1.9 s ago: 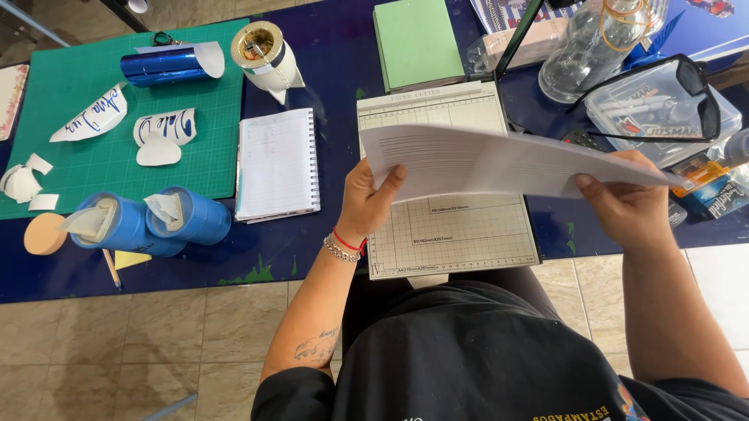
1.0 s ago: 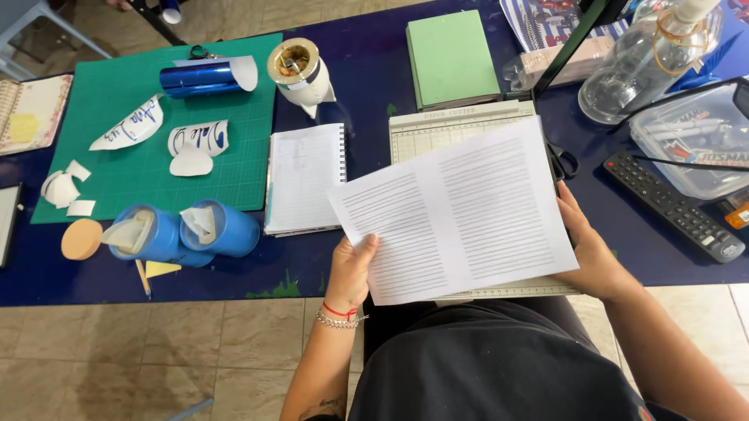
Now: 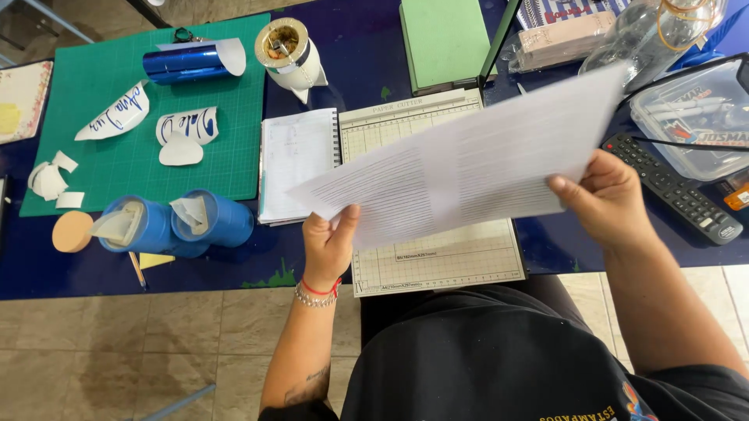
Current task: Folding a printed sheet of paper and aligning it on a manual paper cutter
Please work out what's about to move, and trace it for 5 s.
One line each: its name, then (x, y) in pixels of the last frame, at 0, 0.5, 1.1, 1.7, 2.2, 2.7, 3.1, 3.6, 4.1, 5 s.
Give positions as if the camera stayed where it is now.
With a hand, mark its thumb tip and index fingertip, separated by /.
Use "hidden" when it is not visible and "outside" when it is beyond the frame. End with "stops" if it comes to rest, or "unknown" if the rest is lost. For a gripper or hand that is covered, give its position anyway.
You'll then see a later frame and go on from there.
white printed lined paper sheets: (451, 170) (503, 201) (506, 167) (510, 177) (492, 165) (498, 162) stops
left hand: (354, 209)/(351, 184) (379, 224)/(386, 211) (388, 209)/(393, 190) (399, 221)/(380, 183) (419, 235)/(401, 192) (426, 213)/(411, 168) (422, 196)/(410, 147) (422, 199)/(409, 149) (425, 215)/(397, 131) (426, 216)/(396, 133)
right hand: (554, 183)/(560, 168) (562, 191)/(571, 179) (575, 182)/(578, 172) (583, 177)/(583, 163) (573, 167)/(571, 149) (582, 161)/(580, 133) (581, 158)/(581, 128) (579, 157)/(577, 126) (586, 159)/(582, 141) (583, 159)/(581, 137)

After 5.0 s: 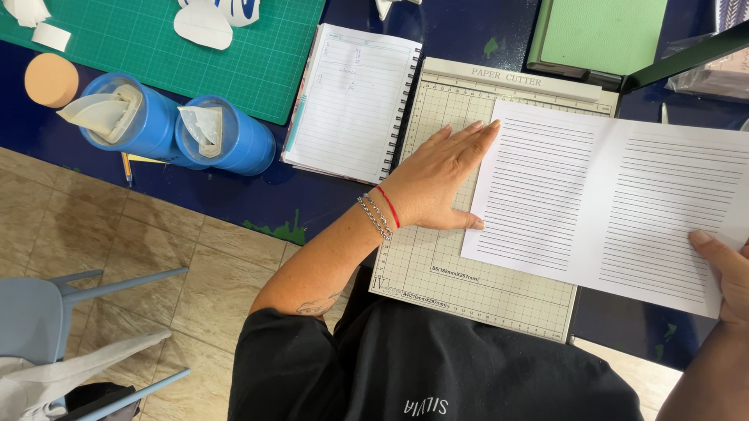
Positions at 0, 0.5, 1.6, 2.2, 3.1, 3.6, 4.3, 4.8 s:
left hand: (482, 232)/(497, 124) (484, 233)/(500, 130) (483, 229)/(506, 158) (481, 229)/(506, 159) (487, 234)/(499, 160) (491, 238)/(500, 163) (481, 233)/(499, 158) (485, 233)/(506, 157)
right hand: (692, 234)/(700, 205) (693, 234)/(704, 199) (696, 235)/(696, 213) (692, 235)/(695, 215) (699, 374)/(711, 363) (737, 385)/outside (544, 318)/(545, 280) (694, 317)/(691, 309)

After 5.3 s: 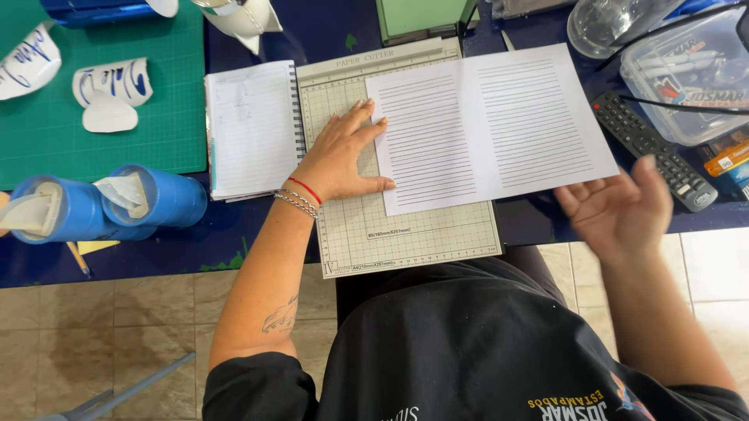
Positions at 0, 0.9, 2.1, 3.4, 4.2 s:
white printed lined paper sheets: (482, 130) (484, 125) (490, 145) (488, 131) (482, 128)
left hand: (393, 187)/(385, 123) (358, 162)/(366, 138) (371, 187)/(375, 167) (380, 162)/(376, 126) (390, 162)/(380, 117)
right hand: (642, 160)/(586, 151) (594, 145)/(600, 120) (593, 145)/(600, 126) (574, 122)/(576, 100) (564, 115)/(566, 97)

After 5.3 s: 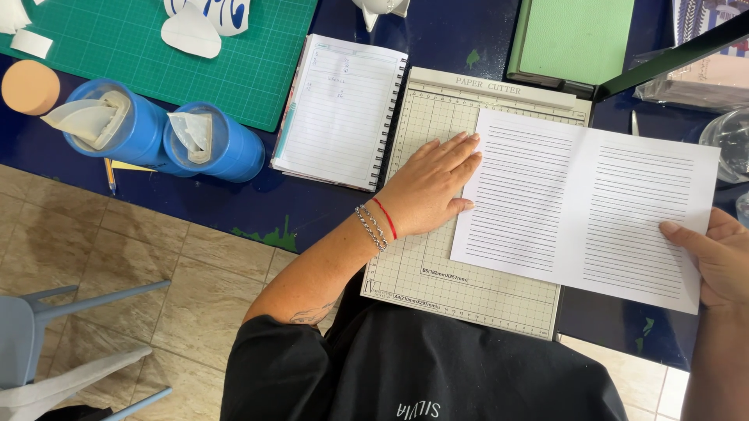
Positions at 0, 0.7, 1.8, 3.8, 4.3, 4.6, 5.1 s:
left hand: (472, 206)/(481, 155) (472, 216)/(476, 120) (472, 213)/(484, 136) (469, 233)/(482, 157) (472, 237)/(485, 161) (521, 257)/(587, 166) (515, 256)/(582, 172)
right hand: (664, 223)/(669, 208) (665, 224)/(668, 204) (662, 224)/(668, 202) outside (539, 258)/(529, 241) stops

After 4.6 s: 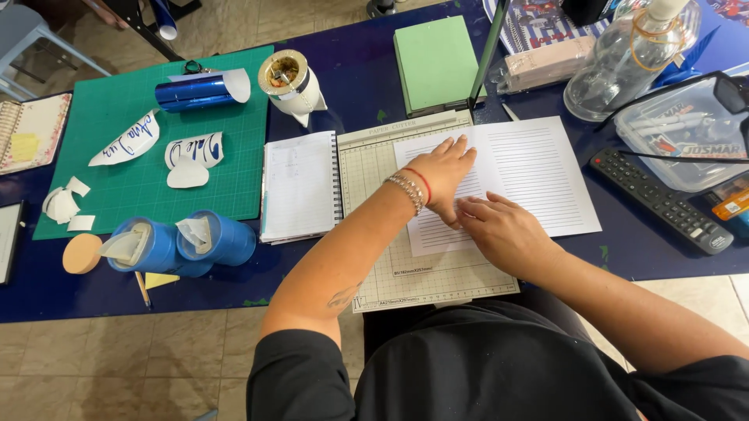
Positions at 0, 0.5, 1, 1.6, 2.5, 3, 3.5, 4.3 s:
left hand: (457, 233)/(473, 151) (455, 235)/(476, 157) (455, 237)/(475, 154) (459, 235)/(477, 154) (432, 244)/(427, 201) (432, 245)/(430, 206) stops
right hand: (470, 228)/(459, 219) (469, 228)/(458, 217) (569, 254)/(561, 242) (584, 200)/(574, 195) (589, 186)/(585, 179) (589, 189)/(585, 183) (586, 188)/(581, 181) (580, 188)/(591, 152)

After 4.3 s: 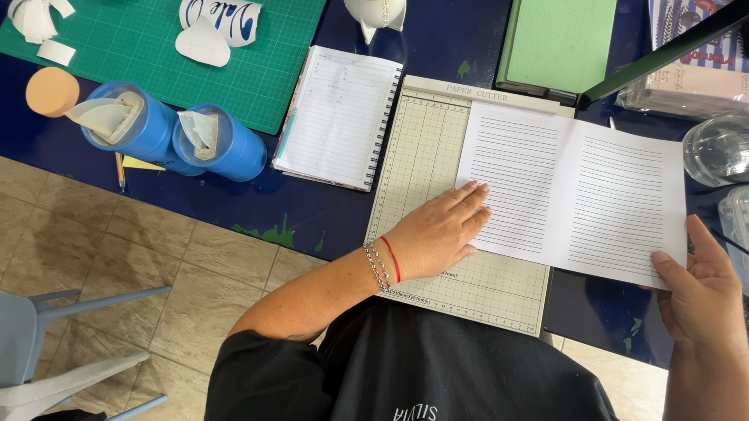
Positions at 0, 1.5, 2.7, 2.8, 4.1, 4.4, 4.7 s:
black paper cutter blade arm: (667, 51) (667, 51) (667, 51) (667, 51) (728, 113) (648, 283) (576, 280)
left hand: (473, 249)/(488, 211) (473, 249)/(489, 211) (510, 234)/(559, 166) (523, 235)/(567, 158) (523, 243)/(563, 148) (525, 243)/(562, 147) (532, 245)/(571, 146)
right hand: (659, 255)/(695, 221) (656, 253)/(691, 225) (514, 282)/(518, 258) (515, 283)/(518, 259) outside outside/(713, 387) (554, 412)/(581, 404)

